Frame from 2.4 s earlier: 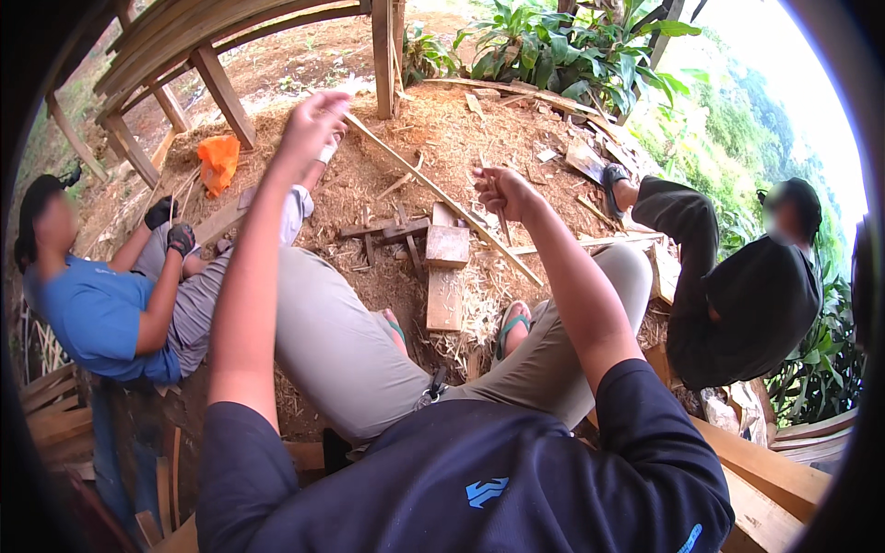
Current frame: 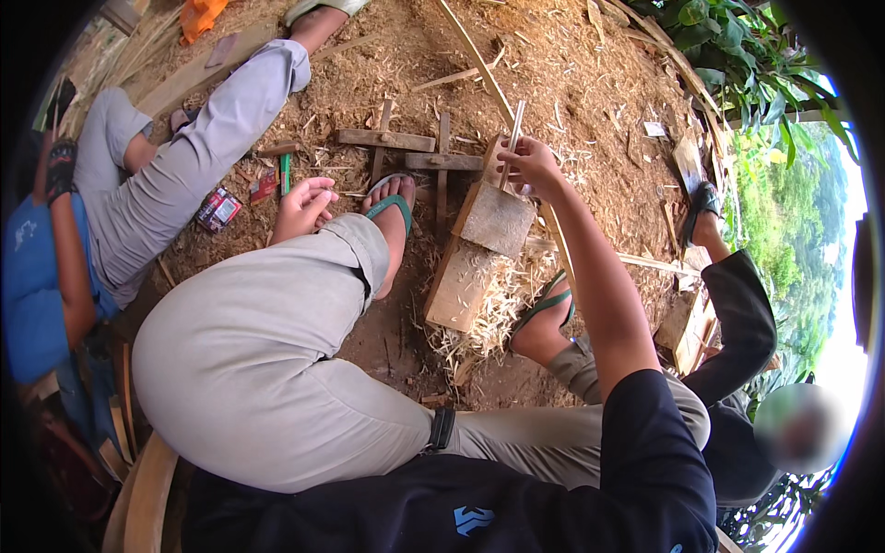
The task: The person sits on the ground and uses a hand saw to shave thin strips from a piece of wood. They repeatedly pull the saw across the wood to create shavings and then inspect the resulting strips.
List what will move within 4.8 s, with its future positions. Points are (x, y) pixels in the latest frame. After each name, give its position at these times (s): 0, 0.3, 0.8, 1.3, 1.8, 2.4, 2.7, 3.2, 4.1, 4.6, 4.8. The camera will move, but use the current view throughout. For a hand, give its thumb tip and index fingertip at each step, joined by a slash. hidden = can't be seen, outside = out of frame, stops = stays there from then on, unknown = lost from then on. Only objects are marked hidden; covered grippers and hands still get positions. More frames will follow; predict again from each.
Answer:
bunch of thin whittled sticks: (513, 144) (503, 134) (453, 136) (412, 125) (419, 131) stops
right hand: (502, 151)/(502, 149) (496, 139)/(498, 130) (455, 141)/(451, 131) (418, 131)/(411, 122) (453, 108)/(449, 103) (599, 207)/(597, 187) (561, 207)/(564, 190) (557, 224)/(558, 199) (553, 223)/(559, 206) stops

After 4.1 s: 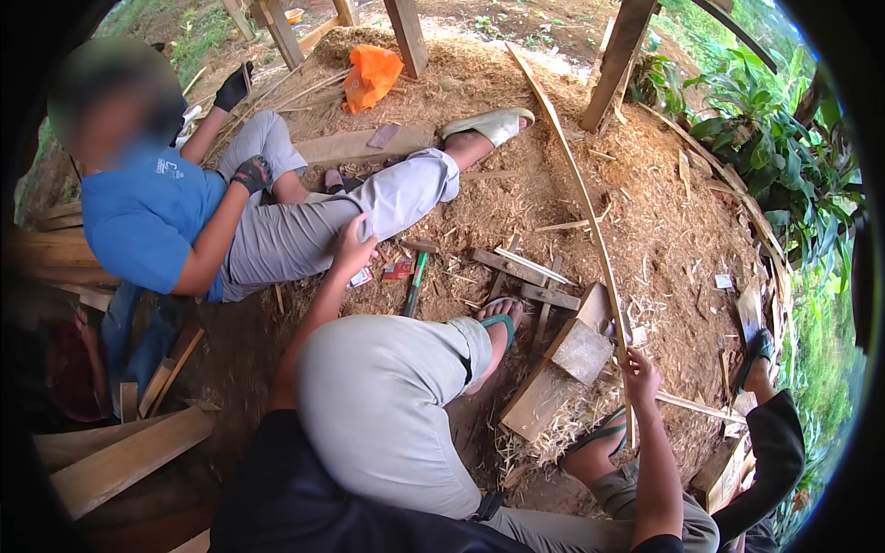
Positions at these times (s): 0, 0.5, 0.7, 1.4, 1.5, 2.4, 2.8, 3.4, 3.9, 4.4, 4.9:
long wooden strip: (597, 232) (597, 232) (597, 232) (597, 232) (597, 232) (597, 232) (597, 232) (597, 232) (597, 232) (590, 276) (583, 284)
red-handled hand saw: hidden hidden hidden hidden hidden (414, 207) (499, 240) (719, 343) (712, 362) (711, 364) (695, 375)
left hand: (375, 237)/(366, 215) (373, 229)/(367, 216) (378, 229)/(374, 216) (413, 253)/(414, 244) (427, 273)/(429, 264) (506, 336)/(511, 334) (486, 328)/(491, 324) (403, 163)/(412, 159) (610, 214)/(615, 211) (593, 246)/(590, 232) (588, 235)/(581, 239)
right hand: (623, 363)/(630, 349) (623, 361)/(629, 350) (623, 361)/(629, 349) (621, 299)/(612, 293) (587, 278)/(581, 269) (465, 211)/(455, 213) (546, 248)/(537, 249) (735, 400)/(740, 390) (735, 395)/(736, 390) (732, 400)/(732, 398) (709, 426)/(706, 410)

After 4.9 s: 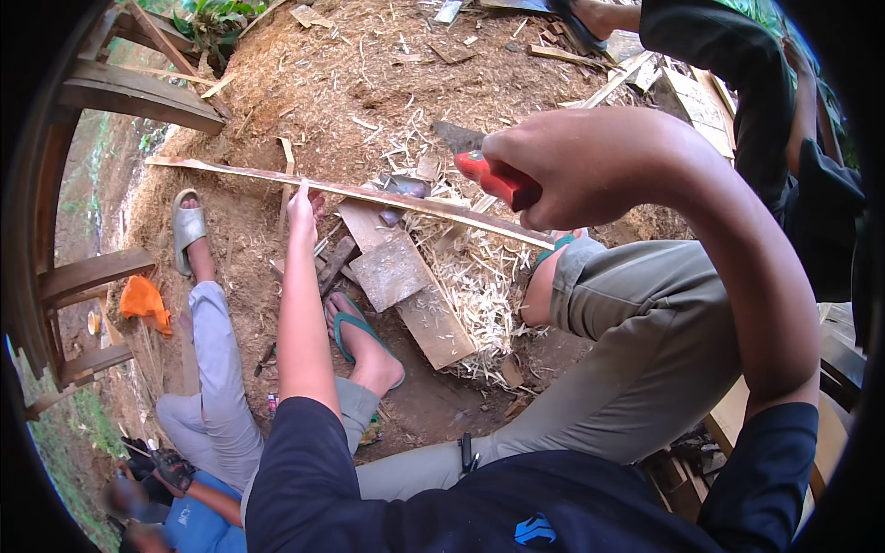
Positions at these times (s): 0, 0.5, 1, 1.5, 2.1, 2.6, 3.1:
long wooden strip: (362, 194) (362, 195) (356, 202) (333, 191) (340, 194) (348, 174) (403, 186)
red-handled hand saw: (473, 155) (461, 47) (502, 168) (497, 162) stops
left hand: (304, 179)/(311, 184) (307, 182)/(316, 190) (305, 184)/(313, 193) (308, 180)/(312, 185) (313, 184)/(317, 194) (380, 182)/(382, 194) (488, 219)/(479, 223)
right hand: (546, 198)/(523, 180) (569, 113)/(562, 96) (574, 232)/(562, 216) (516, 262)/(507, 230) (539, 257)/(536, 239) (619, 259)/(626, 249) (682, 269)/(689, 265)

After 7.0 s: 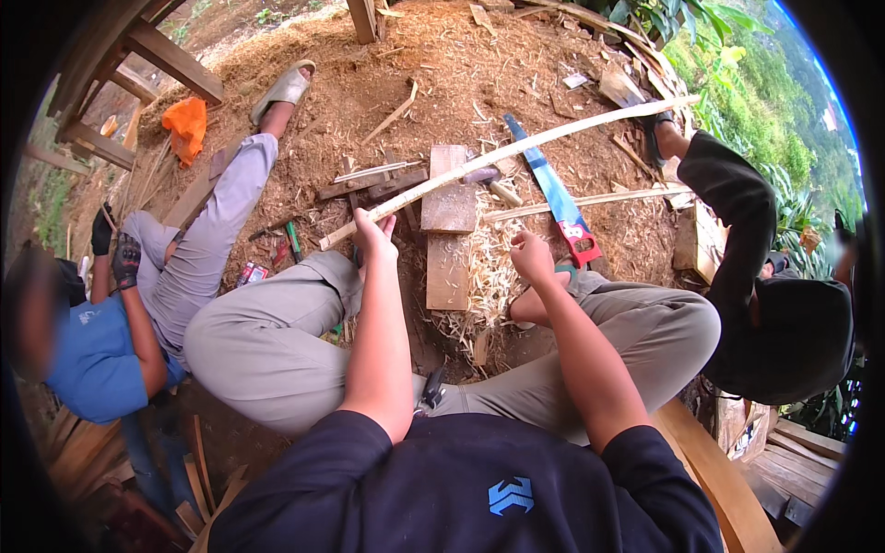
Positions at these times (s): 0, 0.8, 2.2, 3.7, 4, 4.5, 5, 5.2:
long wooden strip: (509, 149) (473, 168) hidden (487, 166) stops
left hand: (359, 208)/(371, 209) (383, 223)/(390, 225) (325, 184)/(326, 177) (326, 186)/(328, 174) (327, 185)/(328, 174) (330, 188)/(329, 176) (339, 195)/(339, 184) (341, 197)/(341, 185)
right hand: (515, 249)/(516, 243) (339, 232)/(362, 168) unknown

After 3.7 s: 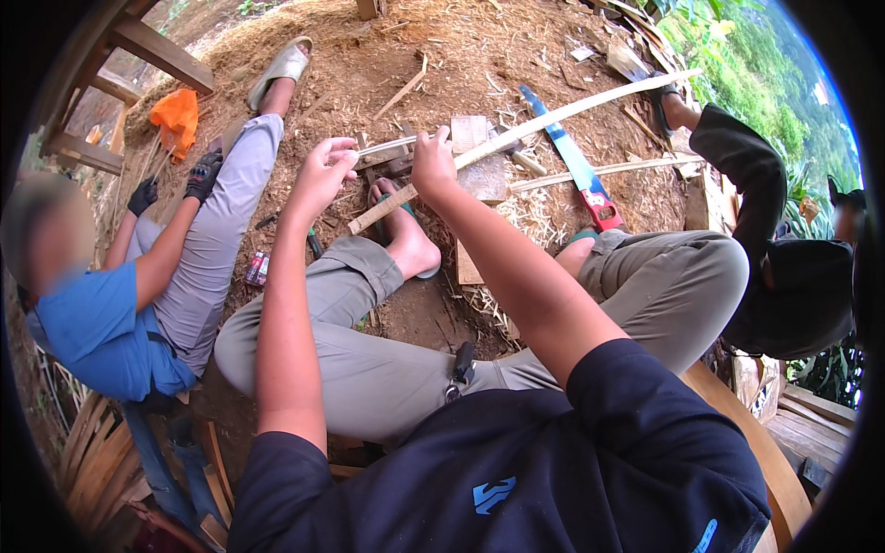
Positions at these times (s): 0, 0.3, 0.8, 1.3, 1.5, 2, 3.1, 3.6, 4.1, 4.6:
long wooden strip: (523, 130) (523, 130) (523, 130) (523, 130) (523, 130) (567, 126) (563, 123) (562, 124) (552, 127) (542, 130)
left hand: (354, 155)/(353, 144) (355, 154)/(352, 144) (358, 158)/(353, 146) (367, 166)/(364, 155) (369, 168)/(366, 156) (421, 190)/(422, 177) (495, 171)/(514, 141) stops
right hand: (425, 162)/(426, 144) (435, 150)/(435, 115) (442, 180)/(460, 114) (448, 186)/(464, 117) (447, 185)/(464, 116) (483, 146)/(491, 97) (527, 143)/(552, 102) (535, 147)/(555, 111) (588, 215)/(603, 216) (588, 214)/(596, 211)

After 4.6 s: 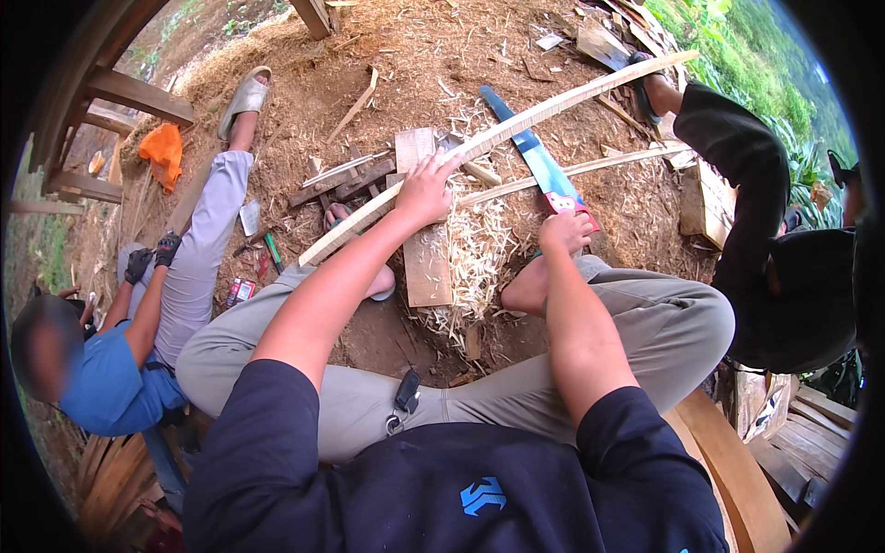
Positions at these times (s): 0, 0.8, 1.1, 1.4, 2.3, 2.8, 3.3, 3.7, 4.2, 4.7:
long wooden strip: (495, 134) (479, 151) (479, 151) (479, 151) (479, 151) (479, 151) (476, 153) (472, 155) (468, 150) (453, 157)
red-handled hand saw: (543, 166) (530, 147) stops
curved knife with wooden handle: (473, 169) (473, 169) (480, 165) (483, 168) (336, 164) (343, 160) (426, 95) (455, 114) (432, 135) (432, 135)
left hand: (446, 188)/(460, 153) (310, 221)/(314, 194) (280, 259)/(277, 241) (297, 231)/(294, 206) (307, 236)/(304, 214) (305, 237)/(304, 218) (319, 251)/(319, 233) (331, 260)/(332, 239) (338, 268)/(339, 245) (185, 227)/(186, 211)
right hand: (561, 220)/(571, 216) (478, 182)/(483, 164) (498, 181)/(505, 164) (518, 187)/(538, 165) (368, 148)/(359, 152) (365, 153)/(358, 153) (443, 110)/(457, 106) (469, 129)/(479, 124) (470, 137)/(464, 135) (475, 198)/(471, 198)

